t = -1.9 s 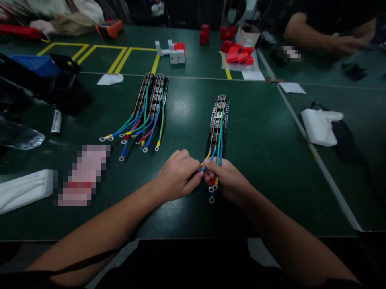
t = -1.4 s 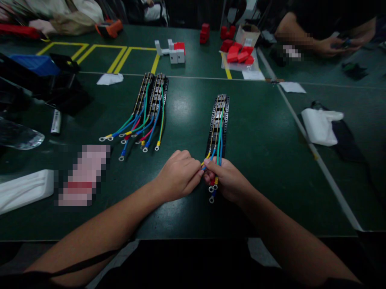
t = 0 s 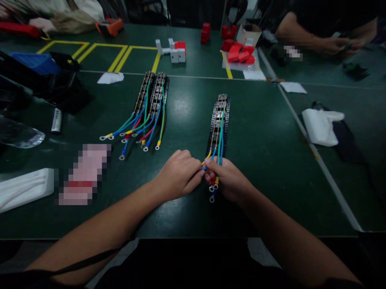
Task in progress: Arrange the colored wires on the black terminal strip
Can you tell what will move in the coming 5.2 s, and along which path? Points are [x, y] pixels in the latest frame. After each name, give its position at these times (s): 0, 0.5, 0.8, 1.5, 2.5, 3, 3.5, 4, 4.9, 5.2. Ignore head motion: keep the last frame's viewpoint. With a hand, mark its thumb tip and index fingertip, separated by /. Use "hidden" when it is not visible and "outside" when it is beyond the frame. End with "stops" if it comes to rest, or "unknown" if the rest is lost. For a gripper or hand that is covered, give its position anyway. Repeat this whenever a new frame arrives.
left hand: [204, 172]/[196, 175] [204, 173]/[196, 176] [204, 172]/[195, 176] [204, 172]/[195, 176] [203, 174]/[204, 168] [203, 174]/[203, 171] stops

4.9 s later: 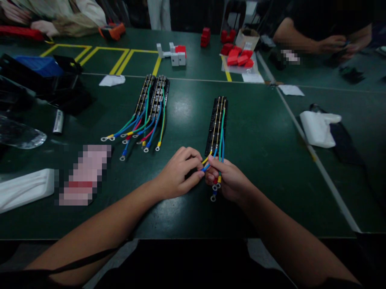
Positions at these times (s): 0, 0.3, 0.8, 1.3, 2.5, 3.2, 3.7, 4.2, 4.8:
left hand: [203, 173]/[202, 173] [203, 173]/[203, 173] [201, 169]/[195, 175] [196, 166]/[192, 169] [203, 181]/[202, 176] [203, 174]/[200, 176] stops
right hand: [207, 156]/[214, 168] [208, 155]/[212, 167] [208, 155]/[206, 166] [206, 158]/[204, 166] [204, 159]/[205, 167] [204, 158]/[206, 167] [204, 158]/[206, 166] [204, 158]/[204, 167] [203, 158]/[203, 166]

